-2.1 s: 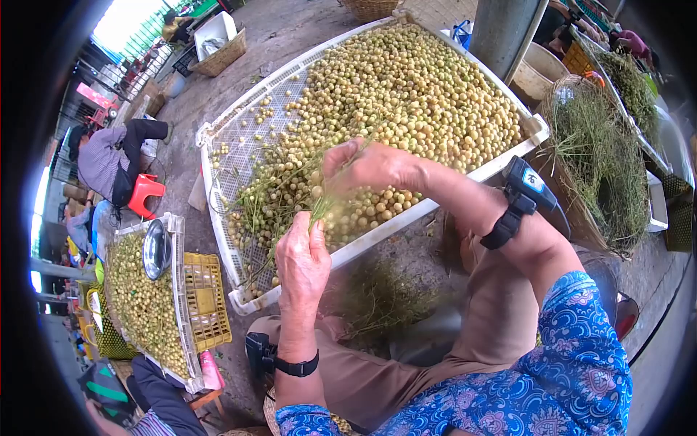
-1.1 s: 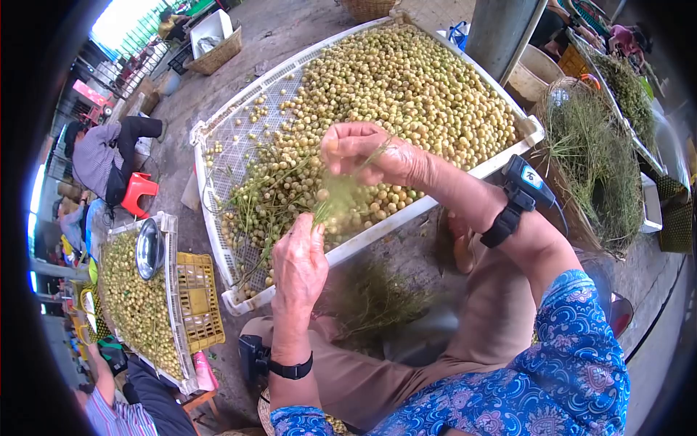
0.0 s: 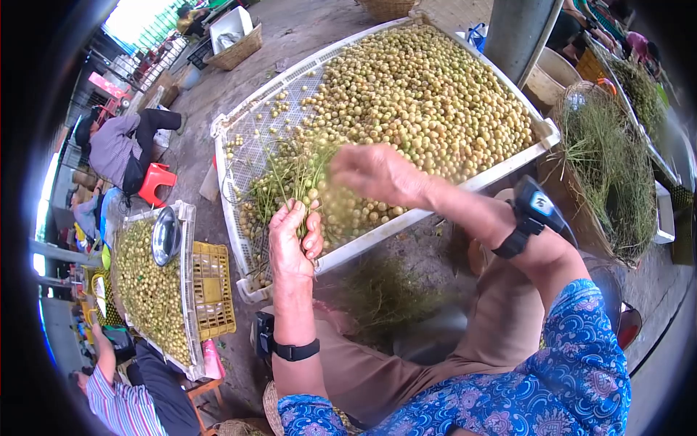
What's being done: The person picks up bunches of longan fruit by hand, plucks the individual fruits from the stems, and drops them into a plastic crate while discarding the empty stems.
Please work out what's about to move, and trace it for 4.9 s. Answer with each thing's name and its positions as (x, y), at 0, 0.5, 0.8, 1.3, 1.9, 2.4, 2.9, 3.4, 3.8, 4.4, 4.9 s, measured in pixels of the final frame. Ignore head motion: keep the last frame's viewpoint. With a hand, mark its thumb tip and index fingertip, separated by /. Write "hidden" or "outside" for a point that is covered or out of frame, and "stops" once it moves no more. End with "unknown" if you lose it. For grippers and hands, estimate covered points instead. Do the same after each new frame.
bunch of longan stems with fruit: (305, 183) (303, 187) (306, 185) (311, 181) (304, 181) (300, 184) (308, 174) (299, 175) (301, 175) (340, 196) (349, 209)
left hand: (299, 201)/(312, 199) (308, 205)/(321, 207) (305, 203)/(314, 206) (312, 203)/(321, 206) (306, 202)/(317, 205) (296, 205)/(307, 210) (278, 210)/(291, 211) (290, 210)/(304, 210) (306, 201)/(316, 207) (311, 239)/(315, 241) (315, 248)/(321, 250)
right hand: (338, 185)/(341, 178) (344, 196)/(328, 174) (358, 173)/(359, 167) (328, 198)/(339, 206) (324, 202)/(331, 198) (370, 141)/(365, 157) (371, 141)/(369, 142) (348, 177)/(348, 166) (323, 206)/(321, 192) (387, 95)/(380, 106) (376, 123)/(365, 153)

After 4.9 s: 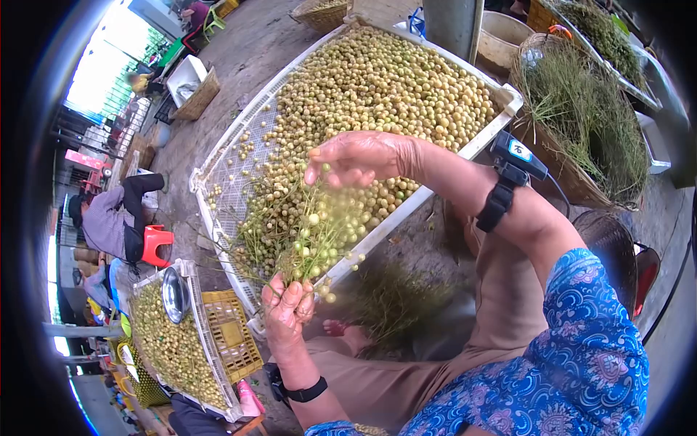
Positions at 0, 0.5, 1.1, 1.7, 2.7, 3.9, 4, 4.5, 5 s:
bunch of longan stems with fruit: (314, 240) (317, 248) (322, 255) (307, 262) (320, 262) (296, 253) (300, 252) (314, 231) (311, 224)
left hand: (292, 283)/(299, 283) (299, 288)/(301, 274) (287, 300)/(285, 288) (269, 305)/(270, 287) (283, 293)/(276, 282) (289, 265)/(298, 268) (284, 264)/(300, 270) (293, 247)/(310, 258) (314, 245)/(322, 250)
right hand: (314, 153)/(314, 183) (323, 179)/(318, 189) (325, 175)/(318, 178) (322, 182)/(320, 209) (325, 191)/(323, 215) (306, 226)/(302, 215) (310, 229)/(302, 218) (320, 177)/(327, 183) (342, 214)/(339, 208)

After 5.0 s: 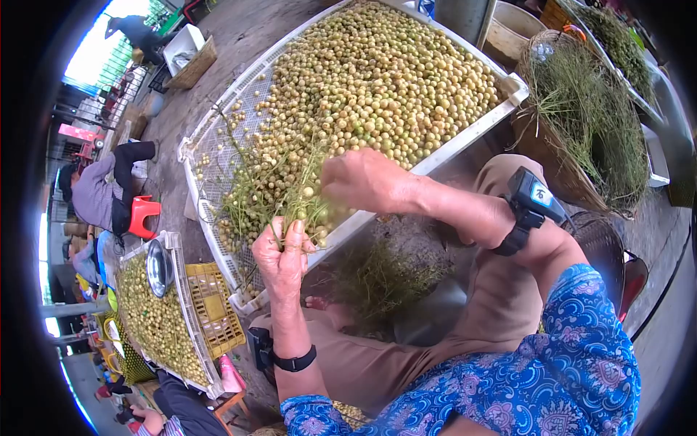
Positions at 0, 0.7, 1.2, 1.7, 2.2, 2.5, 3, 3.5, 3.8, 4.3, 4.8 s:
bunch of longan stems with fruit: (296, 198) (288, 201) (288, 204) (285, 202) (281, 204) (273, 200) (275, 199) (277, 199) (268, 204) (273, 205) (269, 210)
left hand: (298, 222)/(306, 227) (288, 223)/(290, 223) (287, 224)/(292, 228) (277, 224)/(295, 226) (269, 226)/(286, 230) (278, 230)/(287, 229) (295, 228)/(301, 227) (292, 226)/(299, 229) (266, 228)/(281, 232) (265, 229)/(281, 241) (261, 229)/(273, 242)
right hand: (329, 190)/(327, 183) (309, 178)/(312, 186) (319, 160)/(327, 171) (305, 207)/(305, 208) (304, 172)/(322, 190) (316, 220)/(305, 210) (302, 223)/(311, 207) (300, 233)/(309, 242) (319, 196)/(316, 225) (310, 217)/(306, 223) (294, 218)/(300, 218)

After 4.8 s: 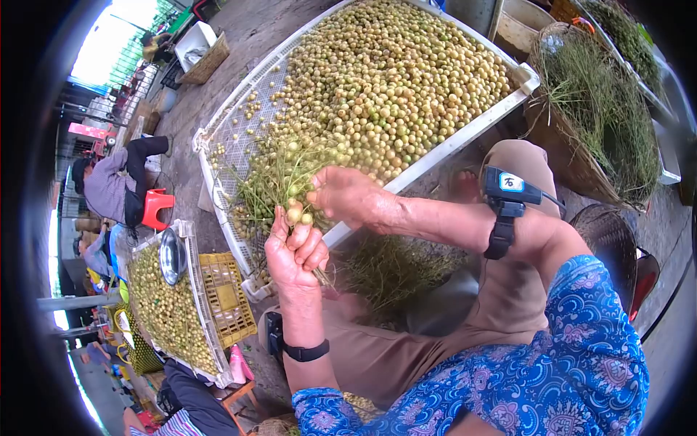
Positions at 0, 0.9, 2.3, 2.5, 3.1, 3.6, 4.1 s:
bunch of longan stems with fruit: (285, 187) (293, 185) (282, 190) (276, 194) (285, 190) (283, 193) (268, 201)
left hand: (277, 207)/(289, 219) (278, 214)/(298, 217) (265, 220)/(283, 225) (259, 227)/(268, 244) (263, 223)/(280, 231) (261, 225)/(280, 232) (250, 236)/(260, 255)
right hand: (310, 196)/(317, 197) (320, 181)/(320, 197) (322, 173)/(321, 185) (340, 180)/(336, 195) (327, 181)/(332, 196) (335, 182)/(337, 201) (349, 182)/(345, 204)

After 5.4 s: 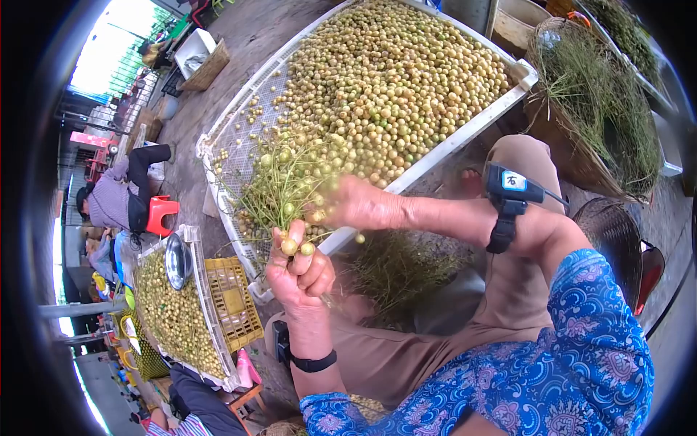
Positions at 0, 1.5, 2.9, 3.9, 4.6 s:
bunch of longan stems with fruit: (285, 196) (288, 198) (304, 202) (273, 213) (268, 183)
left hand: (273, 230)/(286, 248) (274, 231)/(284, 247) (266, 228)/(282, 214) (223, 247)/(249, 218) (251, 214)/(259, 215)
right hand: (310, 220)/(320, 217) (334, 170)/(337, 183) (418, 92)/(411, 104) (489, 195)/(473, 177) (349, 151)/(350, 144)

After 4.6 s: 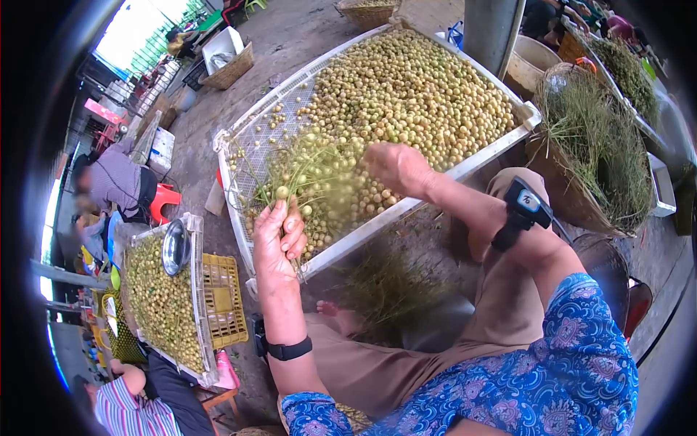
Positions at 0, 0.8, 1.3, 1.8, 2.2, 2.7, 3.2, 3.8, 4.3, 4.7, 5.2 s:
bunch of longan stems with fruit: (300, 177) (319, 175) (296, 176) (287, 176) (278, 182) (265, 182) (313, 171) (299, 181) (285, 185) (307, 170) (323, 167)
left hand: (278, 201)/(286, 204) (286, 200)/(301, 205) (288, 205)/(298, 213) (297, 191)/(307, 202) (287, 196)/(299, 205) (267, 202)/(276, 207) (290, 197)/(300, 201) (273, 211)/(284, 211) (258, 218)/(270, 220) (290, 200)/(301, 203) (302, 193)/(313, 197)
right hand: (371, 164)/(372, 159) (382, 134)/(374, 141) (363, 111)/(357, 113) (360, 110)/(356, 117) (374, 114)/(372, 113) (375, 148)/(384, 147) (364, 114)/(372, 116) (359, 165)/(342, 159) (381, 105)/(374, 104) (342, 137)/(334, 149) (355, 129)/(360, 128)

